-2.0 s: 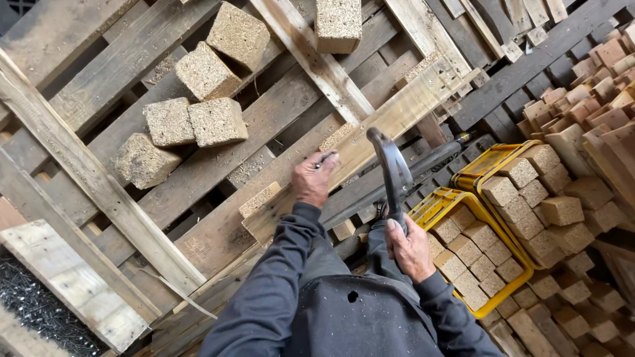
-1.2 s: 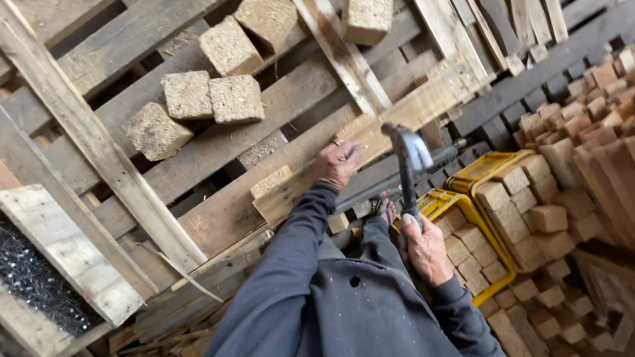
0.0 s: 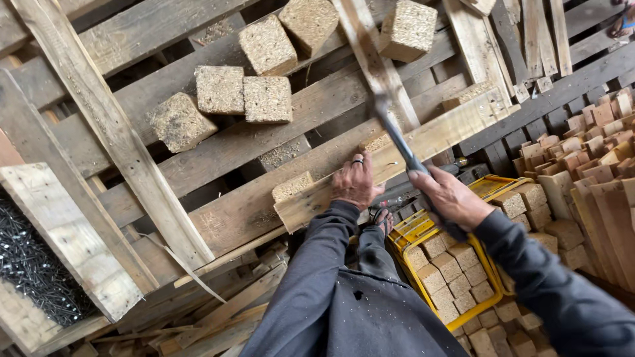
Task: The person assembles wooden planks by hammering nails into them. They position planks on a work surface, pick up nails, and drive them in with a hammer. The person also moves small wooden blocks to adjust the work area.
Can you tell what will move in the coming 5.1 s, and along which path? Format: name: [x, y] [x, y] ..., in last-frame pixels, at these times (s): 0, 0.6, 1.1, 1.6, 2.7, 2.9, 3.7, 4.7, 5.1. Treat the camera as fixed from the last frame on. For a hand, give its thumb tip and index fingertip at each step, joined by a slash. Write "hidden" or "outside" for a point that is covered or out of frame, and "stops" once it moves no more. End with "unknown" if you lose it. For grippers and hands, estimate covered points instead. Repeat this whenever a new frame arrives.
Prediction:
claw hammer with black handle: [407, 154] [431, 202] outside outside [469, 182] [415, 184] [349, 129] stops
long pale wooden plank: [392, 157] [397, 156] [392, 156] [398, 154] [396, 154] [407, 144] [409, 152] [392, 150] [388, 152]
left hand: [387, 185]/[366, 149] [380, 164]/[363, 148] [361, 157]/[356, 153] [358, 154]/[356, 152] [342, 136]/[343, 143] [275, 159]/[289, 168] [307, 230]/[286, 182] [291, 205]/[285, 199] [300, 219]/[270, 181]
right hand: [413, 174]/[416, 188] [416, 231]/[415, 241] outside/[550, 270] [598, 230]/[565, 223] [451, 224]/[443, 227] [412, 216]/[413, 229] [349, 195]/[346, 188] [311, 205]/[301, 171] [310, 205]/[299, 171]

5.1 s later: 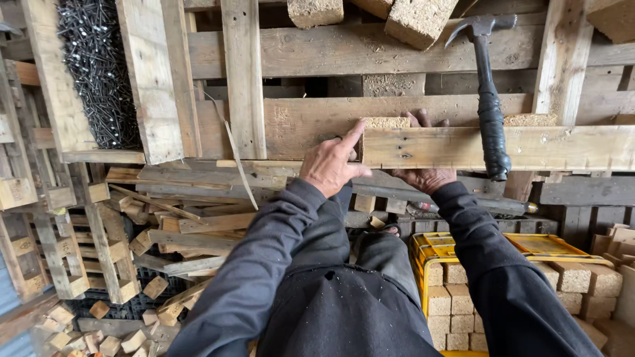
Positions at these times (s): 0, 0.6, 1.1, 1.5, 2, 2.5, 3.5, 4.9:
claw hammer with black handle: [488, 97] [488, 97] [488, 97] [488, 97] [498, 97] [467, 214] [435, 198] outside
long pale wooden plank: [521, 148] [516, 147] [518, 148] [542, 146] [542, 146] [542, 146] [542, 150] [532, 144]
small bunch of steel nails: hidden hidden hidden [310, 173] [357, 165] [351, 170] [391, 136] [353, 106]
left hand: [373, 173]/[365, 114] [364, 169]/[369, 122] [364, 173]/[368, 123] [306, 155]/[314, 154] [357, 148]/[358, 148] [344, 149]/[349, 156] [408, 131]/[407, 124] [358, 94]/[354, 94]
right hand: [384, 166]/[390, 124] [383, 168]/[390, 125] [382, 168]/[392, 123] [417, 216]/[419, 201] [487, 124]/[511, 126] [436, 254]/[438, 252] [421, 233]/[422, 235] outside/[583, 289]

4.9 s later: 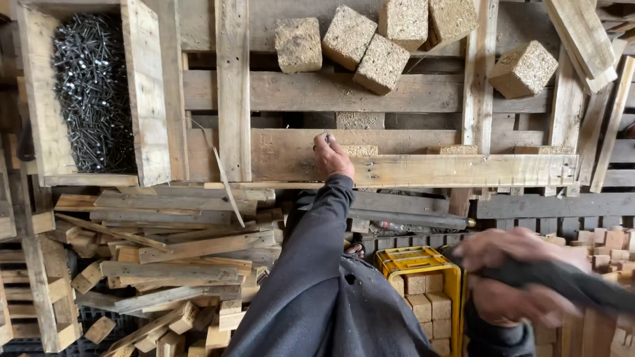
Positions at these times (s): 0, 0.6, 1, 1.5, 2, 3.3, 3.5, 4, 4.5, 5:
claw hammer with black handle: [575, 286] [578, 287] [505, 201] [413, 208] [418, 212] [407, 203] [549, 322] [579, 309] [370, 208] [440, 108]
small bunch of steel nails: [324, 140] [322, 138] [322, 140] [314, 146] [340, 180] [319, 159] [316, 156] [315, 158] hidden hidden
left hand: [329, 130]/[325, 130] [325, 128]/[322, 122] [326, 132]/[323, 131] [320, 131]/[319, 133] [340, 163]/[342, 166] [314, 139]/[316, 146] [315, 137]/[316, 144] [313, 140]/[316, 145] [310, 148]/[321, 157] [331, 151]/[340, 150]
right hand: [520, 303]/[486, 262] [560, 265]/[521, 249] [447, 245]/[439, 236] [402, 242]/[403, 247] [402, 243]/[399, 246] [409, 233]/[402, 243] [487, 306]/[461, 276] [519, 287]/[476, 264] [375, 232]/[375, 237] [418, 122]/[414, 132]

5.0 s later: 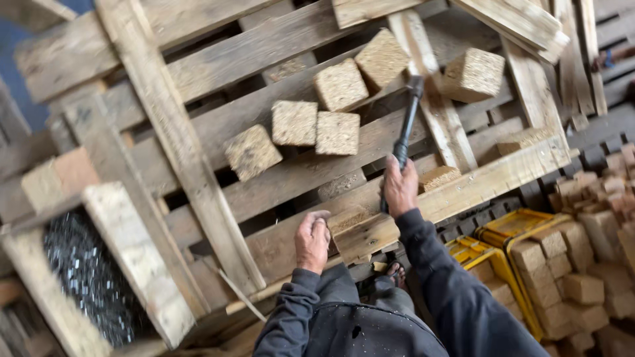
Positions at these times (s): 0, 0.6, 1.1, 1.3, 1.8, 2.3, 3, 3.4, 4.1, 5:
claw hammer with black handle: [404, 139] [373, 145] stops
long pale wooden plank: [456, 195] [457, 213] [569, 314] hidden hidden hidden hidden hidden hidden hidden
chipboard block: [295, 123] [295, 123] [295, 123] [295, 123] [295, 123] [295, 126] [403, 204] [391, 215] [393, 211] [369, 214]
chipboard block: [337, 133] [337, 133] [337, 133] [337, 133] [337, 133] [329, 135] [436, 193] [431, 200] [429, 200] [426, 197]
left hand: [321, 218]/[329, 212] [407, 228]/[380, 219] [505, 334]/[491, 322] [523, 355]/[510, 349] [361, 215]/[350, 200] [283, 153]/[278, 100] [395, 232]/[378, 184] [385, 244]/[370, 200] [412, 242]/[373, 191] [440, 208]/[402, 188]
right hand: [389, 157]/[390, 165] [424, 266]/[419, 258] [514, 325]/[499, 313] [520, 326]/[506, 318] [465, 283]/[468, 287] [334, 165]/[339, 114] [451, 210]/[438, 181] [441, 217]/[427, 186] [442, 224]/[455, 180] [456, 221]/[453, 194]

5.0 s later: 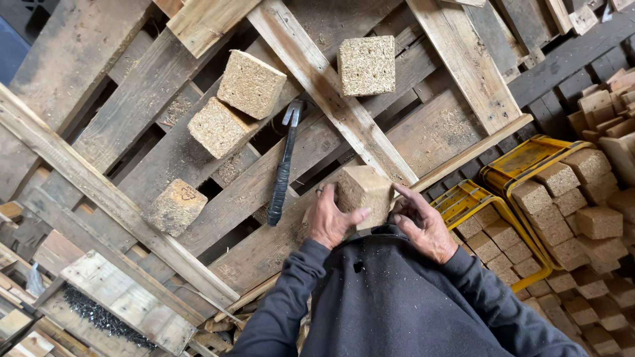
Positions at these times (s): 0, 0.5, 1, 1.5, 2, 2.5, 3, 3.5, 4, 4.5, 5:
chipboard block: [363, 195] [357, 186] [409, 166] [393, 166] [404, 164] [409, 158] [419, 144] [425, 123] [430, 107] [418, 163] [420, 158]
left hand: [370, 213]/[341, 187] [369, 215]/[328, 180] [414, 201]/[376, 151] [390, 175]/[361, 179] [401, 184]/[381, 153] [396, 170]/[378, 137] [402, 151]/[388, 134] [409, 99]/[408, 98] [400, 79]/[390, 90] [390, 183]/[389, 159] [394, 183]/[382, 156]
right hand: [396, 219]/[393, 186] [393, 214]/[387, 185] [431, 208]/[443, 172] [409, 196]/[418, 167] [421, 192]/[423, 167] [431, 176]/[438, 157] [420, 163]/[435, 130] [441, 118]/[442, 115] [441, 74]/[438, 91] [416, 194]/[436, 142] [423, 190]/[442, 136]

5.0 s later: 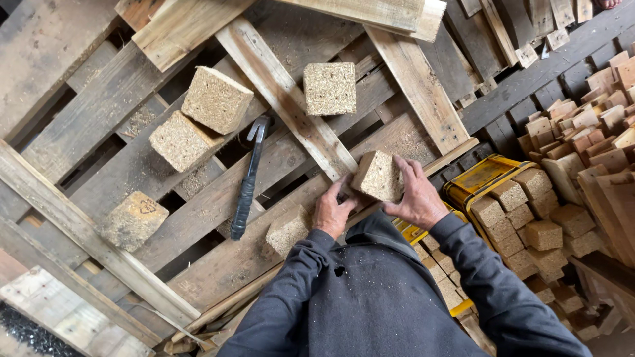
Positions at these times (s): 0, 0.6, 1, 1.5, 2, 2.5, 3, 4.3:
chipboard block: [288, 230] [288, 230] [288, 230] [288, 230] [288, 230] [288, 230] [288, 230] [281, 243]
chipboard block: [379, 177] [379, 179] [403, 162] [425, 156] [432, 160] [431, 161] [410, 162] [410, 162]
chipboard block: [329, 88] [329, 88] [329, 88] [329, 88] [329, 88] [329, 88] [322, 80] [317, 210]
left hand: [356, 199]/[345, 173] [360, 182]/[370, 180] [368, 181]/[360, 162] [417, 163]/[399, 142] [397, 179]/[389, 153] [396, 185]/[384, 155] [333, 182]/[337, 174] [288, 265]/[266, 230]
right hand: [381, 207]/[399, 157] [406, 207]/[398, 150] [431, 188]/[397, 148] [465, 173]/[480, 123] [416, 190]/[432, 173] [411, 193]/[449, 169] [328, 121]/[318, 61] [324, 238]/[346, 187]

